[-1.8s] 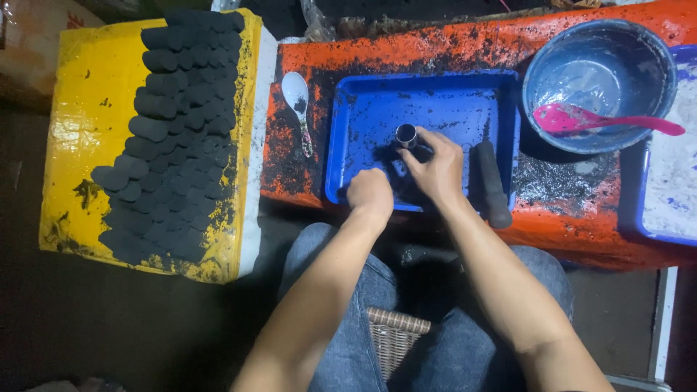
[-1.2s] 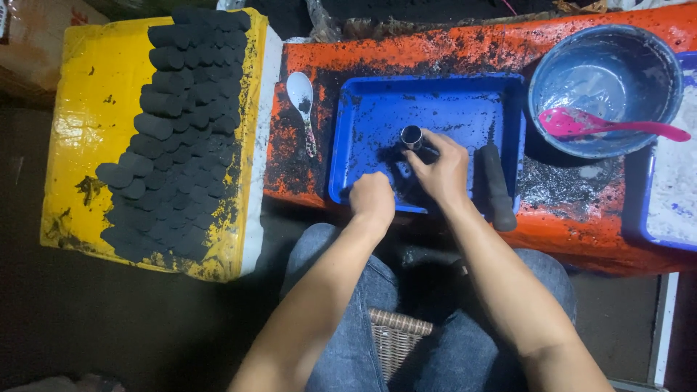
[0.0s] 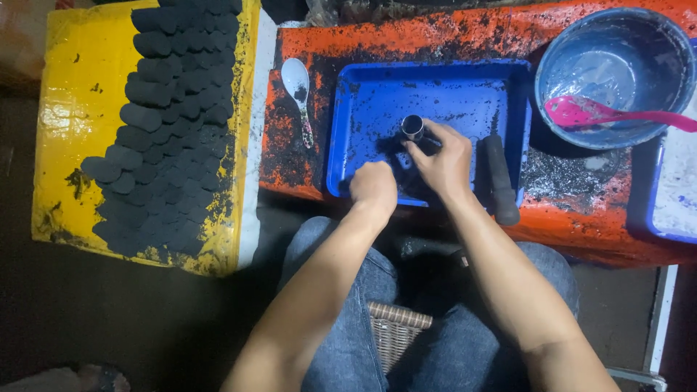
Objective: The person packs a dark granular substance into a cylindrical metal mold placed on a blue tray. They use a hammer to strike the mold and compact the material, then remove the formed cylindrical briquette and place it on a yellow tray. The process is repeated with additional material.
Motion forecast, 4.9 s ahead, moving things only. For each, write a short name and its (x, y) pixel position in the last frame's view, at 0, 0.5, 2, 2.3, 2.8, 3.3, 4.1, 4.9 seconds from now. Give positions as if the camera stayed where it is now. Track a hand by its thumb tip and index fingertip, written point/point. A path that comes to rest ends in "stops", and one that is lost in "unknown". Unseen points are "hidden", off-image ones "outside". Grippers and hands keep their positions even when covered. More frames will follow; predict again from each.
left hand: (378, 181)/(383, 185) (379, 181)/(383, 183) (398, 184)/(391, 181) (391, 149)/(371, 148) (411, 116)/(396, 109) (415, 109)/(402, 104) (369, 167)/(368, 141) (420, 184)/(402, 164)
right hand: (407, 143)/(418, 122) (407, 144)/(417, 122) (408, 148)/(415, 127) (407, 146)/(417, 125) (407, 145)/(418, 125) (407, 144)/(416, 126) (432, 160)/(432, 151) (411, 145)/(416, 122)

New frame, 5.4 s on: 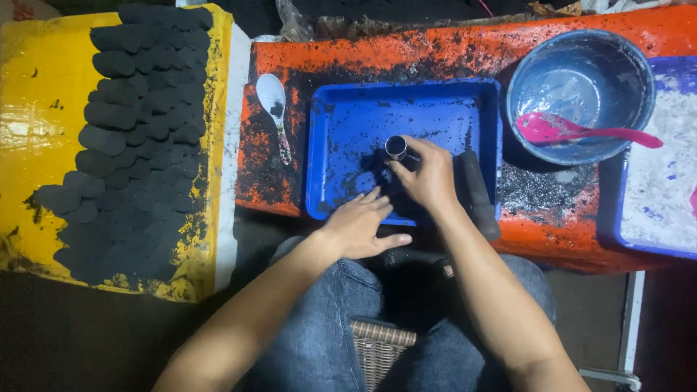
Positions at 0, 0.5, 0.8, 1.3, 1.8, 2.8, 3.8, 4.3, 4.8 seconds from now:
left hand: (412, 240)/(389, 208) (411, 247)/(392, 210) (404, 230)/(375, 205) (395, 230)/(353, 202) (398, 217)/(344, 196) (358, 205)/(342, 199) (354, 193)/(339, 191) (357, 200)/(348, 191) (344, 197)/(336, 193)

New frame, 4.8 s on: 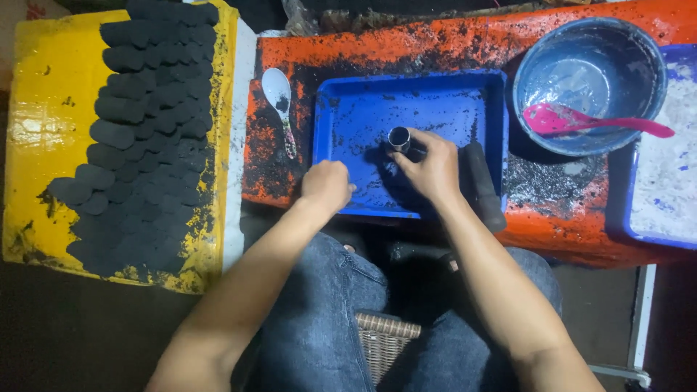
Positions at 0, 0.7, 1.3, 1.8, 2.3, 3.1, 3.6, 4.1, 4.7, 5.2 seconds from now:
left hand: (348, 189)/(341, 185) (341, 197)/(339, 193) (336, 198)/(336, 200) (334, 194)/(338, 197) (334, 200)/(338, 201) (334, 201)/(339, 199) (336, 203)/(341, 201) (339, 201)/(344, 200) stops

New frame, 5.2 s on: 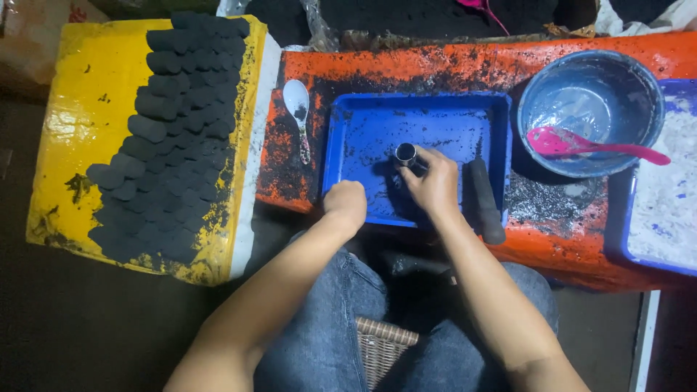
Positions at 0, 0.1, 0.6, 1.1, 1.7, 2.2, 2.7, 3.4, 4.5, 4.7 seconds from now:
black tamping rod: (486, 200) (486, 200) (486, 200) (486, 200) (486, 200) (486, 200) (486, 200) (486, 200) (436, 136) (419, 132)
left hand: (348, 202)/(353, 203) (350, 204)/(354, 205) (392, 167)/(385, 163) (414, 139)/(398, 133) (395, 137)/(392, 136) (366, 172)/(372, 173) (390, 184)/(374, 149) (417, 174)/(384, 131) (421, 161)/(407, 137) (420, 157)/(407, 140)
right hand: (402, 168)/(406, 148) (402, 169)/(407, 149) (403, 169)/(409, 149) (403, 170)/(409, 150) (403, 172)/(409, 151) (425, 182)/(435, 158) (427, 177)/(424, 165) (461, 227)/(513, 208) (435, 119)/(451, 115) (406, 116)/(424, 113)

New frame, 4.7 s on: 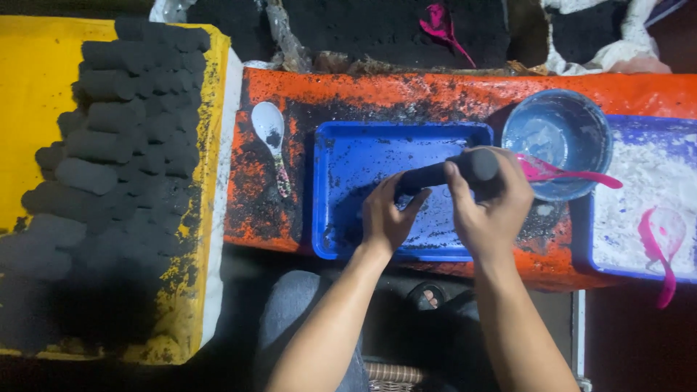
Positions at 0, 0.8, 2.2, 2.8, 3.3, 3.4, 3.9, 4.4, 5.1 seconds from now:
cylindrical metal mold: (402, 194) (401, 195) (415, 194) stops
black tamping rod: (446, 173) (436, 176) (424, 176) (422, 179) (424, 173) (429, 174) (426, 176) stops
left hand: (430, 192)/(412, 174) (426, 193)/(415, 176) (430, 155)/(443, 170) (425, 155)/(438, 175) (432, 144)/(443, 169) (447, 143)/(448, 169) (446, 142)/(452, 165) (433, 154)/(437, 182) (428, 155)/(433, 184)
right hand: (448, 161)/(462, 156) (431, 176)/(443, 158) (402, 201)/(414, 180) (398, 201)/(406, 186) (401, 197)/(409, 189) (405, 199)/(410, 188) (407, 200)/(411, 186) (397, 198)/(409, 191) (401, 196)/(409, 190)

